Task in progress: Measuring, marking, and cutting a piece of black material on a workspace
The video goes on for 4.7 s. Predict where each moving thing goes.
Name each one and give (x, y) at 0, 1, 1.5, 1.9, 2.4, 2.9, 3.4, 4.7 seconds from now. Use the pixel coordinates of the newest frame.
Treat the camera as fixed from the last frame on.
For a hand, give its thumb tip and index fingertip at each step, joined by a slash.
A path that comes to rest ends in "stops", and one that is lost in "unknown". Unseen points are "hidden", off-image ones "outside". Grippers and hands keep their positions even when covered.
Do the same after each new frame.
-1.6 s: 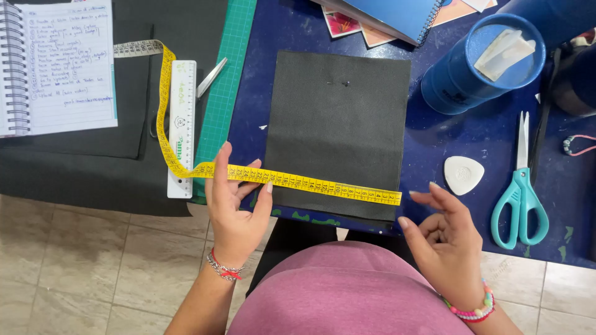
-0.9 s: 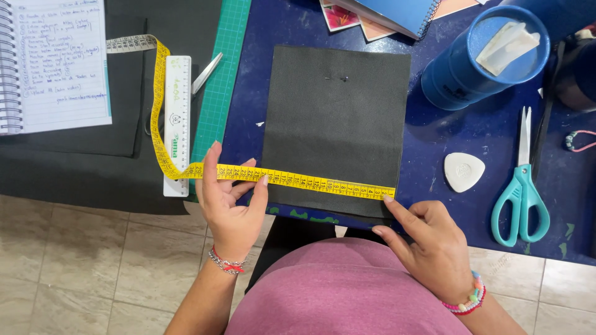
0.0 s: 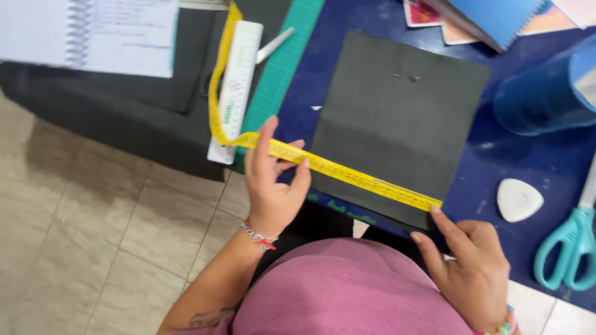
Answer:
left hand: (303, 160)/(271, 122) (293, 163)/(275, 131) (297, 173)/(268, 126) (368, 224)/(369, 193) (367, 229)/(365, 189) (355, 229)/(333, 190) (369, 247)/(363, 210) (372, 251)/(366, 197)
right hand: (418, 234)/(438, 210) (421, 232)/(440, 208) (420, 235)/(438, 209) (417, 236)/(435, 209) (420, 234)/(437, 215) (420, 236)/(437, 219) (492, 219)/(508, 207) (499, 209)/(528, 185)

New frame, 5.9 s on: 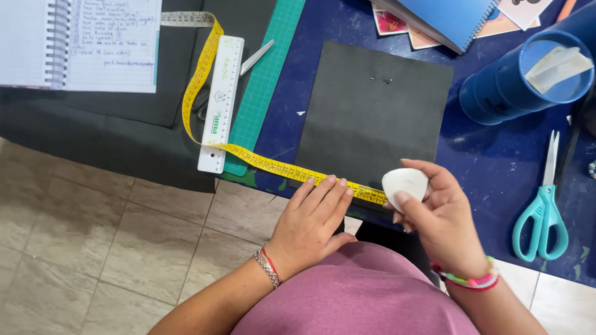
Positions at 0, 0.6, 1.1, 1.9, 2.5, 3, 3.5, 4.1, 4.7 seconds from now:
yellow and white measuring tape: (238, 152) (241, 152) (242, 152) (243, 151) (247, 151) (251, 151) (249, 150) (243, 150) (245, 115)
white triangular tailor's chalk: (404, 186) (382, 202) (382, 202) (385, 201) (385, 200) (383, 201) (382, 202) (441, 193) (427, 188)
left hand: (360, 239)/(350, 194) (336, 212)/(346, 192) (336, 212)/(346, 190) (335, 209)/(344, 190) (336, 211)/(343, 192) (337, 211)/(346, 191) (336, 211)/(345, 190) (343, 218)/(343, 195) (315, 212)/(317, 160)
right hand: (399, 195)/(403, 164) (372, 203)/(375, 191) (372, 199)/(379, 187) (376, 197)/(381, 188) (375, 197)/(375, 187) (374, 199)/(374, 191) (373, 198)/(373, 190) (432, 195)/(449, 190) (422, 191)/(429, 185)

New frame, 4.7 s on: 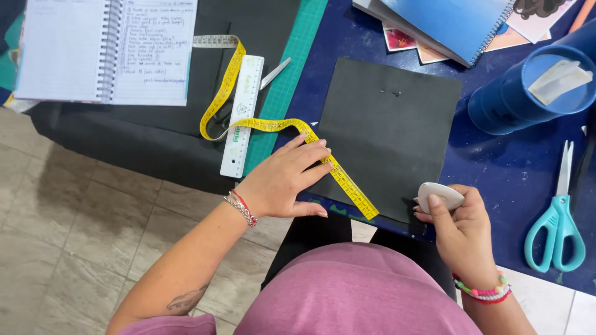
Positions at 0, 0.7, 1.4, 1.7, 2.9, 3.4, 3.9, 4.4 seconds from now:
yellow and white measuring tape: (266, 126) (264, 120) (258, 121) (257, 123) (255, 124) stops
white triangular tailor's chalk: (439, 196) (400, 239) (383, 234) (381, 235) (379, 232) (380, 232) (381, 230) (393, 211)
left hand: (328, 215)/(331, 167) (328, 199)/(329, 152) (328, 195)/(321, 131) (329, 195)/(321, 131) (325, 185)/(310, 123) (334, 173)/(312, 108) (345, 163)/(303, 107) (345, 165)/(303, 106)
right hand: (434, 198)/(441, 193) (394, 241)/(394, 235) (384, 236)/(374, 228) (381, 238)/(373, 229) (380, 233)/(372, 225) (382, 232)/(373, 224) (384, 233)/(373, 223) (383, 219)/(384, 210)

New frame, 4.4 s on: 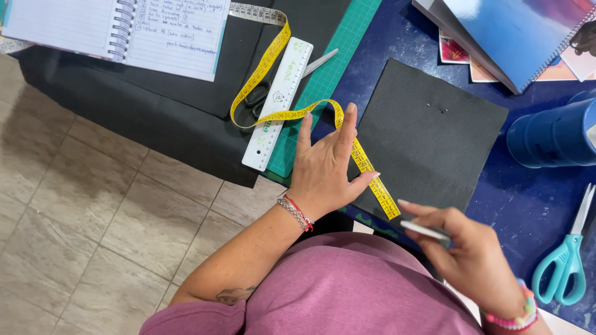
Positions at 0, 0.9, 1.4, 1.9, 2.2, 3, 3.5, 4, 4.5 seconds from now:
white triangular tailor's chalk: (425, 231) (371, 144) (363, 147) (361, 148) (359, 148) (363, 149) (362, 150) (360, 151) (464, 156)
left hand: (377, 174)/(352, 108) (375, 175)/(345, 108) (371, 180)/(340, 105) (369, 178)/(338, 103) (367, 174)/(336, 103) (365, 174)/(335, 102) (365, 173)/(335, 102) (362, 170)/(334, 103) (379, 178)/(336, 99)
right hand: (413, 238)/(415, 228) (371, 148)/(361, 144) (363, 151)/(351, 147) (359, 151)/(353, 147) (360, 151)/(354, 147) (362, 151)/(359, 150) (361, 150)/(358, 151) (360, 151)/(351, 154) (452, 165)/(482, 144)

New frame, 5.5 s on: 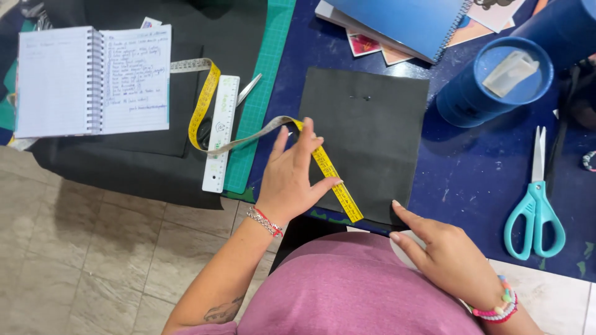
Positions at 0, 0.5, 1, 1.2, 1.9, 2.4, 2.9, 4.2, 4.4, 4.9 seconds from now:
yellow and white measuring tape: (261, 133) (294, 112) (297, 110) (296, 112) (314, 107) (316, 113) (318, 114) (320, 124) (321, 125) (327, 124)
white triangular tailor's chalk: (403, 213) (414, 249) (439, 184) (436, 180) (428, 167) (419, 167) (417, 162) (423, 163) (424, 163) (429, 159)
left hand: (340, 181)/(309, 121) (383, 182)/(411, 126) (374, 248)/(378, 242) (374, 262)/(384, 261) (348, 249)/(346, 243) (327, 216)/(339, 207) (325, 217)/(336, 205) (329, 216)/(336, 205) stops
right hand: (395, 241)/(393, 204) (397, 242)/(391, 217) (418, 182)/(426, 168) (392, 163)/(367, 141) (414, 175)/(408, 175) (403, 175)/(399, 173) (400, 171)/(396, 166) (415, 171)/(415, 169) (415, 172)/(413, 169) (419, 170)/(412, 164)

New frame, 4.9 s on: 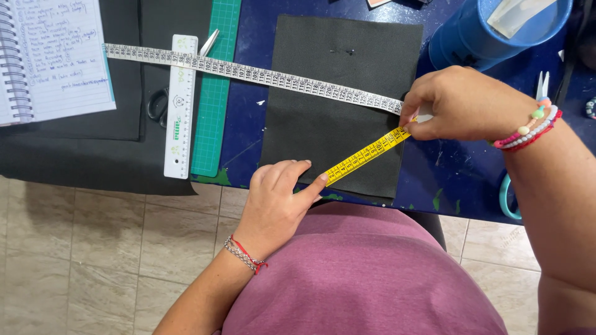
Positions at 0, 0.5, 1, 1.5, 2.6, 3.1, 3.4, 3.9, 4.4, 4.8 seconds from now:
yellow and white measuring tape: (305, 86) (306, 87) (304, 86) (305, 86) (306, 87) (305, 86) (307, 86) (290, 83) (226, 73) (239, 73)
left hand: (318, 193)/(323, 180) (318, 192)/(322, 181) (314, 193)/(324, 179) (314, 192)/(323, 177) (315, 191)/(322, 179) (316, 190)/(325, 176) (309, 190)/(324, 176) (309, 193)/(323, 178) (328, 202)/(324, 184) (317, 203)/(339, 182)
right hand: (412, 131)/(404, 124) (412, 132)/(403, 128) (414, 131)/(406, 127) (413, 131)/(405, 125) (411, 133)/(405, 128) (412, 135)/(408, 128) (412, 136)/(408, 130) (406, 129)/(404, 126) (303, 87)/(307, 99) (308, 82)/(314, 93)

